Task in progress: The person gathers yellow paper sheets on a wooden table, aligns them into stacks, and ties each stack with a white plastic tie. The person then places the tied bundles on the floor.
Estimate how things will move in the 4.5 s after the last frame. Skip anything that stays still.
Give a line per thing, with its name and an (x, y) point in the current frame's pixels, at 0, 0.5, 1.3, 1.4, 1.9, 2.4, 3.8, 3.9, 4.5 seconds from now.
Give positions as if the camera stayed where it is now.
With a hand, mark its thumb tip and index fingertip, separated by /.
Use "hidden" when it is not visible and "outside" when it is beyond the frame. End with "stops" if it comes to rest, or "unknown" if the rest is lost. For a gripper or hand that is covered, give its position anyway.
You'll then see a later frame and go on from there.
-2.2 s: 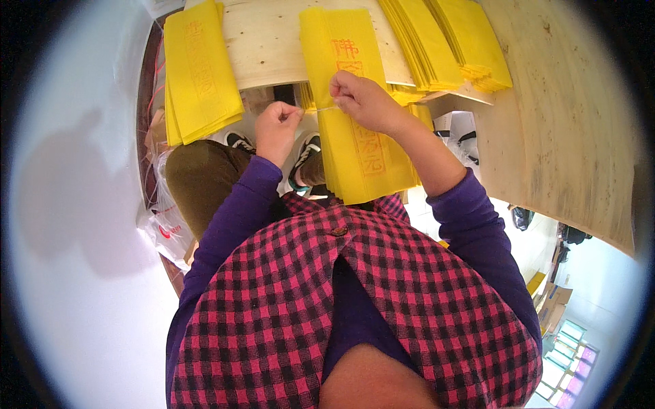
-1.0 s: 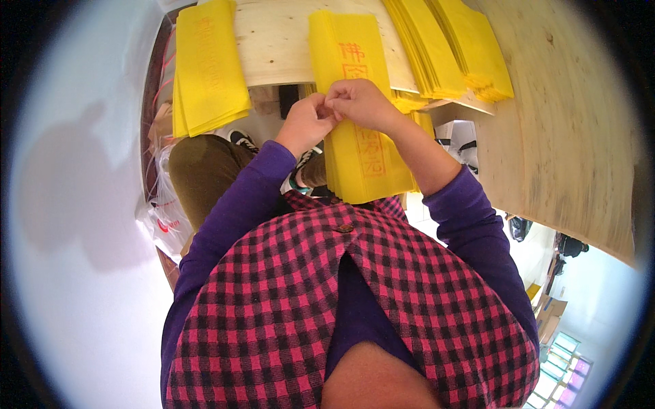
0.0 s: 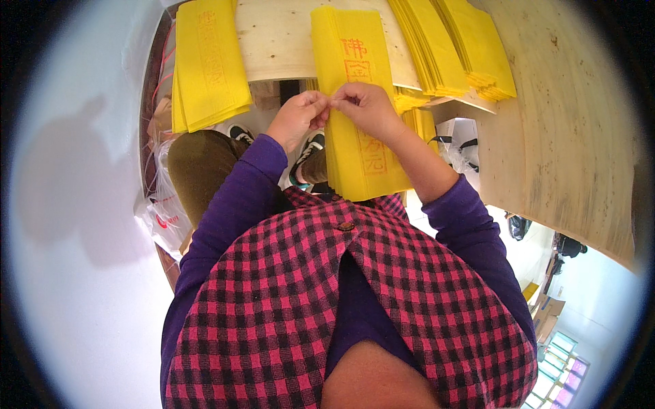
white plastic tie: (331, 104) (331, 105) (327, 105) (327, 105) (325, 105) (327, 105) (352, 103) stops
left hand: (326, 99)/(330, 107) (325, 111)/(323, 107) (326, 109)/(326, 101) (324, 110)/(325, 102) (322, 106)/(321, 102) (324, 106)/(320, 104) (328, 83)/(340, 89) (329, 82)/(340, 88) (334, 84)/(340, 89)
right hand: (334, 102)/(337, 103) (335, 104)/(334, 101) (334, 102)/(331, 99) (334, 102)/(330, 99) (335, 102)/(332, 98) (335, 105)/(335, 101) (387, 106)/(386, 97) (386, 106)/(385, 97) (378, 116)/(384, 96)

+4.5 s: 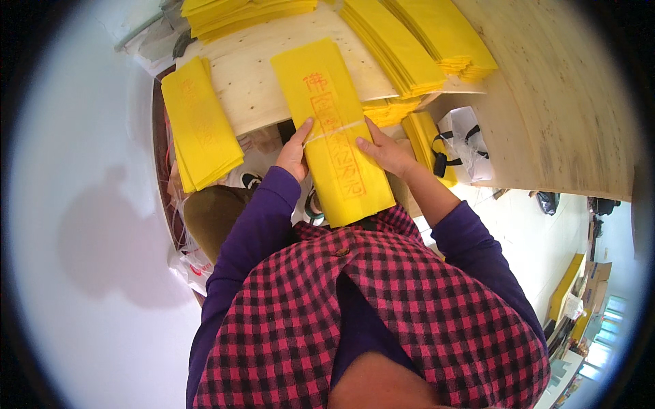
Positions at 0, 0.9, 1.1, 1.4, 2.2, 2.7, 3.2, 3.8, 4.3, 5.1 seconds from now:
bundle of yellow paper with red print: (334, 132) (262, 112) (247, 125) (248, 129) (264, 107) (304, 94) (356, 106) (394, 113) (393, 108) (425, 85)
white plastic tie: (334, 131) (261, 105) (250, 121) (253, 129) (266, 108) (304, 98) (351, 104) (400, 119) (402, 110) (445, 68)
left hand: (310, 118)/(321, 120) (209, 130)/(237, 101) (211, 128)/(238, 99) (214, 127)/(241, 98) (200, 107)/(226, 80) (263, 83)/(280, 75) (343, 74)/(340, 76) (384, 14)/(376, 5) (381, 6)/(392, 14) (293, 73)/(326, 62)
right hand: (355, 136)/(361, 115) (357, 173)/(340, 115) (345, 195)/(323, 124) (345, 198)/(333, 129) (317, 86)/(300, 56) (347, 55)/(322, 65) (383, 83)/(350, 87) (423, 99)/(390, 81) (418, 101)/(388, 81) (470, 100)/(437, 70)

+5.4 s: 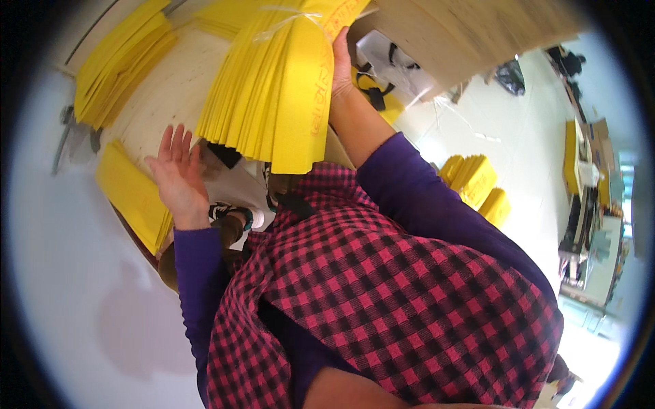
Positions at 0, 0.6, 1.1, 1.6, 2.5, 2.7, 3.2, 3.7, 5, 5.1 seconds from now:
bundle of yellow paper with red print: (287, 51) (442, 102) (486, 175) (507, 168) (419, 108) (419, 108) (372, 87) (239, 91) (227, 90) (228, 90)
white plastic tie: (292, 15) (458, 90) (490, 177) (507, 168) (418, 165) (419, 163) (380, 110) (228, 95) (216, 87) (217, 87)
left hand: (144, 157)/(170, 128) (178, 159)/(203, 144) (212, 115)/(239, 112) (256, 88)/(277, 91) (418, 40)/(410, 25) (432, 58)/(410, 30) (358, 62)/(339, 34) (176, 86)/(194, 75) (205, 124)/(226, 101) (206, 124)/(227, 100)
right hand: (353, 28)/(296, 22) (485, 117)/(462, 92) (507, 197)/(493, 173) (521, 192)/(510, 170) (448, 129)/(409, 99) (449, 129)/(411, 102) (411, 70)/(376, 66) (236, 56)/(229, 75) (270, 129)/(275, 81) (251, 128)/(255, 81)

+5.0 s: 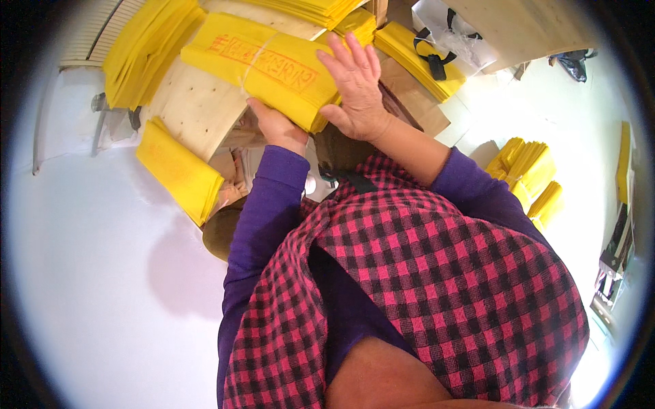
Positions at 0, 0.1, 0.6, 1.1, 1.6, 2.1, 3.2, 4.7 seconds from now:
left hand: (247, 98)/(269, 72) (248, 98)/(270, 71) (247, 95)/(270, 72) (257, 95)/(276, 78) (261, 95)/(276, 77) (262, 94)/(278, 74) (259, 84)/(277, 71) (269, 92)/(283, 83)
right hand: (317, 107)/(319, 54) (295, 105)/(296, 53) (344, 88)/(350, 44) (319, 132)/(304, 116) (320, 121)/(308, 117) (313, 121)/(305, 118) (384, 83)/(381, 63) (261, 41)/(272, 46)

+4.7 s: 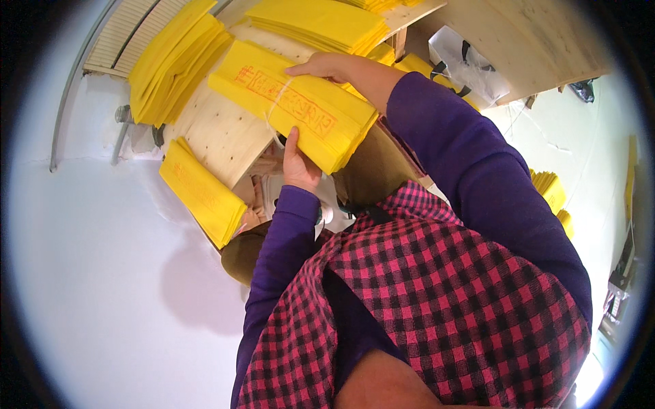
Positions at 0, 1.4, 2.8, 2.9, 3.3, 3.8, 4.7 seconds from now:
bundle of yellow paper with red print: (290, 102) (347, 85) (574, 215) (571, 213) (558, 211) stops
white plastic tie: (276, 100) (341, 95) (579, 215) (576, 213) (563, 210) (566, 214) (566, 214)
left hand: (295, 128)/(308, 118) (324, 156)/(295, 104) (383, 108)/(371, 94) (375, 111)/(367, 98) (369, 114)/(363, 103) (367, 117)/(363, 109) (366, 121)/(365, 113)
right hand: (287, 75)/(297, 80) (409, 80)/(352, 46) (575, 227)/(572, 219) (572, 226)/(568, 217) (561, 219)/(554, 217) (564, 224)/(557, 219) (564, 225)/(556, 220)

